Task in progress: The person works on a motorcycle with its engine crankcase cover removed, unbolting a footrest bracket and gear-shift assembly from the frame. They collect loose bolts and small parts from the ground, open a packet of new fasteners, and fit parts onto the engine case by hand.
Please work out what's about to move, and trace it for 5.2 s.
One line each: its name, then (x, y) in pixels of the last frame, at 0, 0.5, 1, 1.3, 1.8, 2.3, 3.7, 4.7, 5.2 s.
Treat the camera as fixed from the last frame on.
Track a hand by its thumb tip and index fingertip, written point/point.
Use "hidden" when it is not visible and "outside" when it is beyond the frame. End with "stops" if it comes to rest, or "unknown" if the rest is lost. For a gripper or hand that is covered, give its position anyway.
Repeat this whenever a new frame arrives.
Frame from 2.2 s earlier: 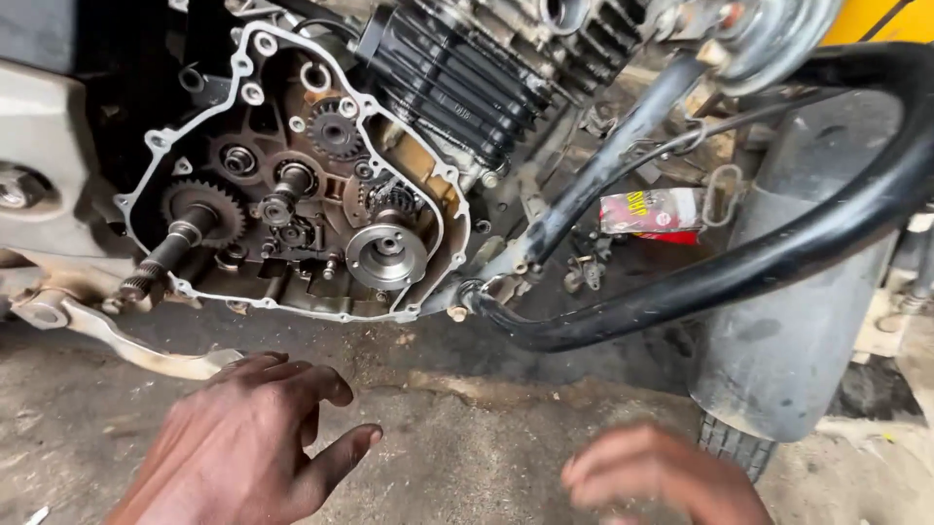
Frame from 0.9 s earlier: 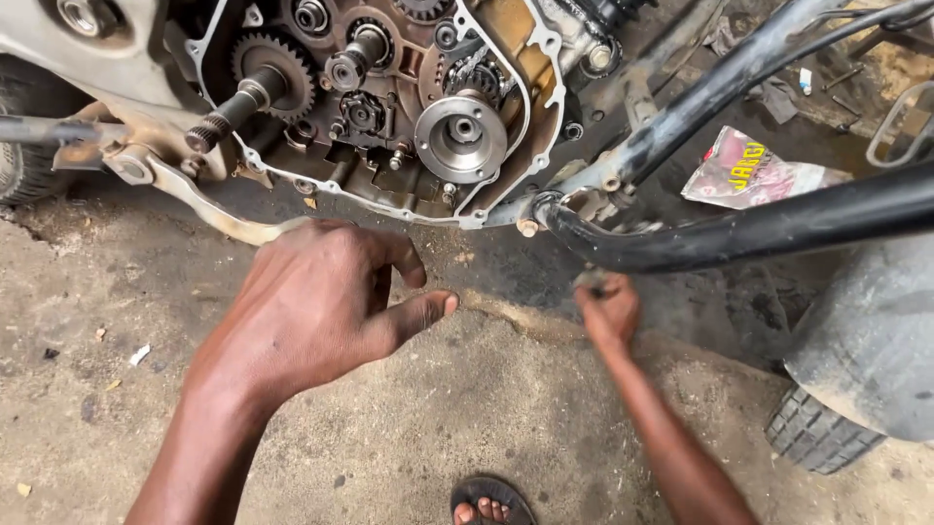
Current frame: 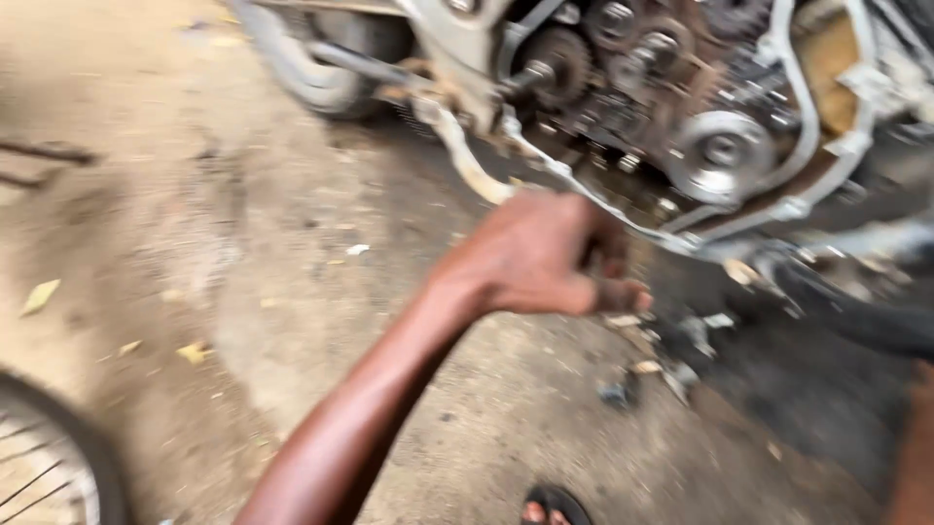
pink and white plastic Jaggi Cables packet: outside outside outside outside (771, 441) (763, 511) (716, 463) outside (731, 524)
left hand: (624, 299)/(583, 284) (622, 310)/(584, 284) (610, 306)/(581, 268) (587, 289)/(564, 245) (577, 287)/(562, 251) (571, 284)/(549, 243) (597, 325)/(581, 282) (607, 316)/(582, 270) (605, 307)/(578, 257)
right hand: (830, 234)/(838, 238) (890, 269)/(867, 262) (665, 515)/(668, 482) outside (784, 483)/(792, 488) outside (686, 495)/(712, 496) outside outside

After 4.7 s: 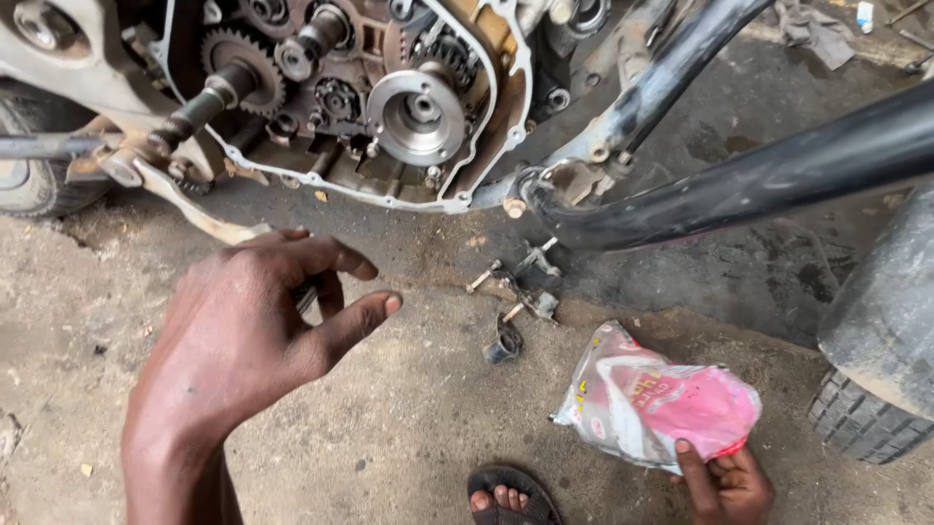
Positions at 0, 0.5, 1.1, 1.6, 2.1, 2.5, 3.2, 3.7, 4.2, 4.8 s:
pink and white plastic Jaggi Cables packet: (657, 405) (645, 405) (582, 408) stops
black and grey mounting brackets with bolts: (525, 277) (525, 277) (525, 277) (492, 290) (496, 307) stops
small grey metal bracket: (502, 344) (502, 344) (501, 350) (487, 340) (472, 367) stops
long steel bolt: (514, 311) (514, 311) (514, 311) (502, 331) (491, 349) (486, 350) (485, 349) (485, 348) (487, 346) (478, 352)
left hand: (386, 313)/(356, 281) (382, 306)/(349, 271) (525, 339)/(499, 313) (500, 331)/(492, 334) (452, 321)/(457, 326) (472, 348)/(483, 353) (474, 342)/(493, 370) (471, 340)/(493, 363) (473, 340)/(495, 373) (467, 344)/(487, 367)
right hand: (687, 445)/(700, 420) (693, 460)/(684, 445) (659, 385)/(651, 387) (536, 301)/(537, 295) (530, 323)/(537, 337) (526, 326)/(536, 340) (527, 338)/(523, 327) (527, 336)/(522, 325) (527, 332)/(525, 324) (532, 326)/(525, 319)

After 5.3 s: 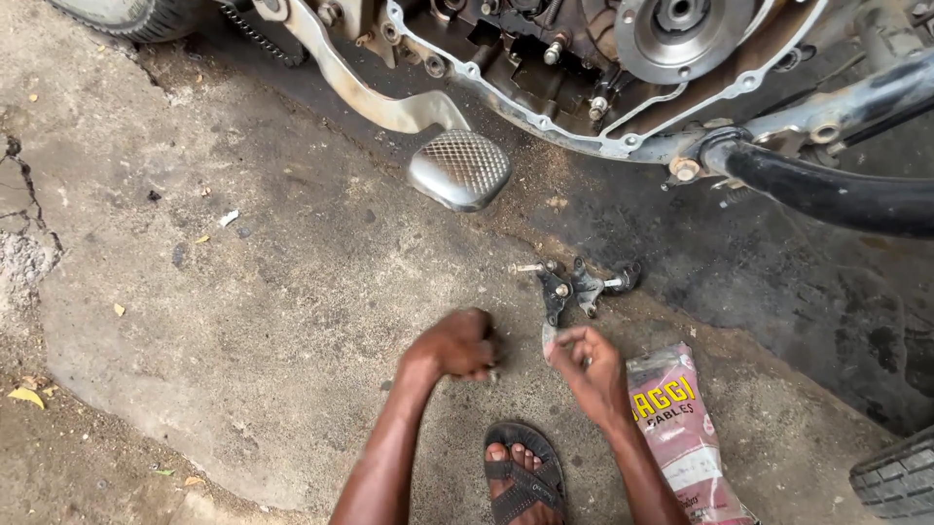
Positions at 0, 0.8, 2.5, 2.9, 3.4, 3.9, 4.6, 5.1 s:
pink and white plastic Jaggi Cables packet: (674, 426) (674, 426) hidden (680, 408) (673, 400) (692, 422) (673, 405) (683, 418)
black and grey mounting brackets with bolts: (572, 287) (572, 287) (572, 287) (572, 287) (572, 287) (572, 287) (575, 306) (663, 378)
long steel bolt: (492, 373) hidden hidden (666, 349) (625, 386) (677, 370) hidden hidden
left hand: (501, 346)/(500, 355) (536, 354)/(539, 344) (610, 337)/(608, 333) (654, 369)/(643, 357) (597, 390)/(621, 379) (647, 400)/(659, 377) (573, 316)/(540, 317) (654, 384)/(590, 376)
right hand: (550, 348)/(559, 344) (638, 349)/(642, 342) unknown

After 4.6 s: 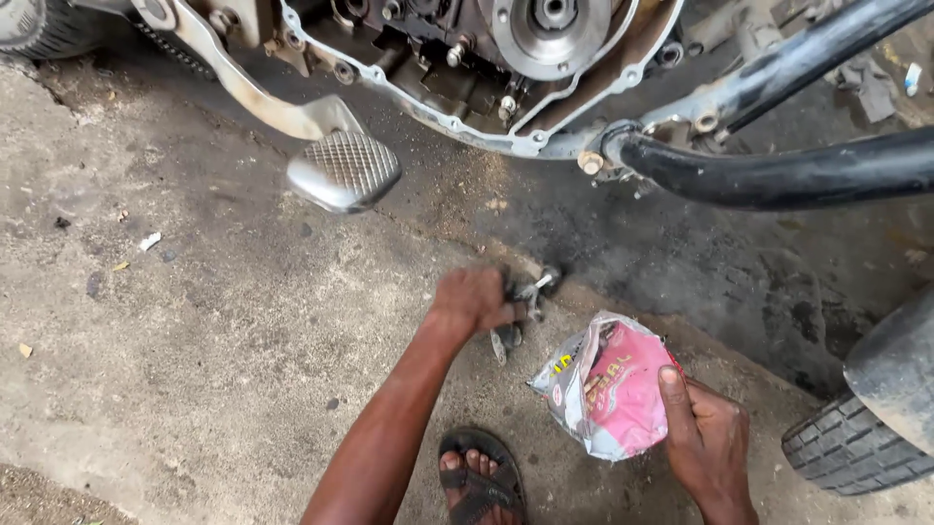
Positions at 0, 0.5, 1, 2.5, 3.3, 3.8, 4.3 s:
pink and white plastic Jaggi Cables packet: (613, 386) (622, 398) (630, 388) (579, 334) stops
black and grey mounting brackets with bolts: (522, 296) (602, 361) (641, 366) hidden hidden hidden hidden
left hand: (521, 306)/(489, 308) (592, 368)/(535, 364) (625, 366)/(620, 331) (369, 268)/(366, 266) (237, 39)/(265, 34) (263, 69)/(316, 67) (296, 58)/(278, 48)
right hand: (668, 372)/(676, 414) (679, 370)/(678, 416) (702, 374)/(671, 378) (438, 285)/(432, 283) (496, 318)/(492, 314) (509, 317)/(504, 313) (491, 302)/(485, 300)

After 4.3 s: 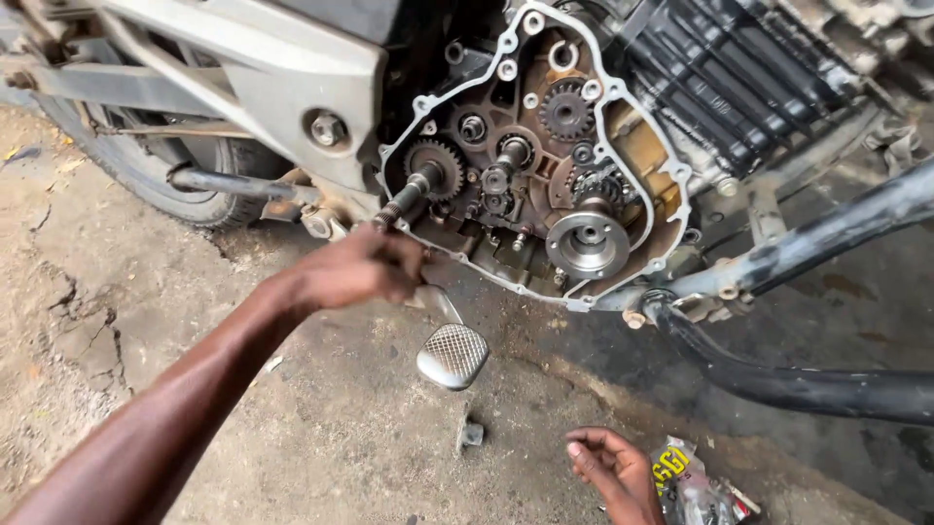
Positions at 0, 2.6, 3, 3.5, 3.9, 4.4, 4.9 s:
silver brake pedal lever: (430, 299) (430, 299) (430, 299) (430, 299) (406, 302) (412, 312) (445, 284)
left hand: (398, 293)/(385, 290) (349, 128)/(336, 113) (375, 126)/(342, 116) (371, 120)/(346, 119) (325, 184)/(326, 187) (375, 230)/(375, 219) (359, 240)/(366, 244)

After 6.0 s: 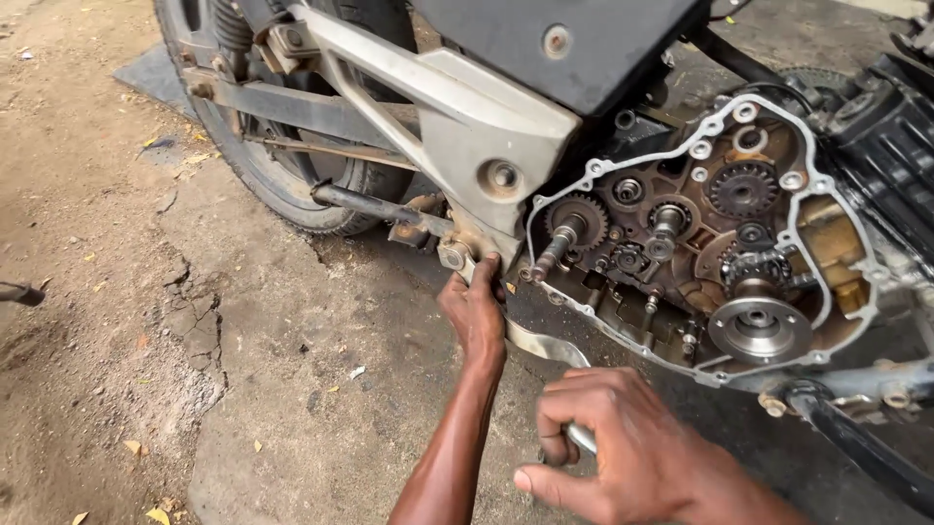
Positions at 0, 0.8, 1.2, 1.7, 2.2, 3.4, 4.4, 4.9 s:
silver brake pedal lever: (537, 344) (510, 345) (516, 358) (522, 351) (569, 352) stops
silver footrest bracket plate: (489, 141) (489, 141) (489, 141) (489, 141) (545, 135) (530, 156) (527, 154) (545, 158)
left hand: (491, 252)/(497, 271) (473, 275)/(450, 279) (500, 267)/(496, 249) (472, 219)/(451, 217) (532, 279)/(512, 259) (358, 55)/(364, 67) (375, 39)/(394, 99) (387, 55)/(405, 95)
right hand: (533, 461)/(575, 448) (511, 431)/(522, 385) (508, 416)/(537, 367) (528, 396)/(540, 385) (533, 293)/(500, 298) (507, 281)/(493, 275) (516, 275)/(490, 269) (539, 276)/(506, 277)

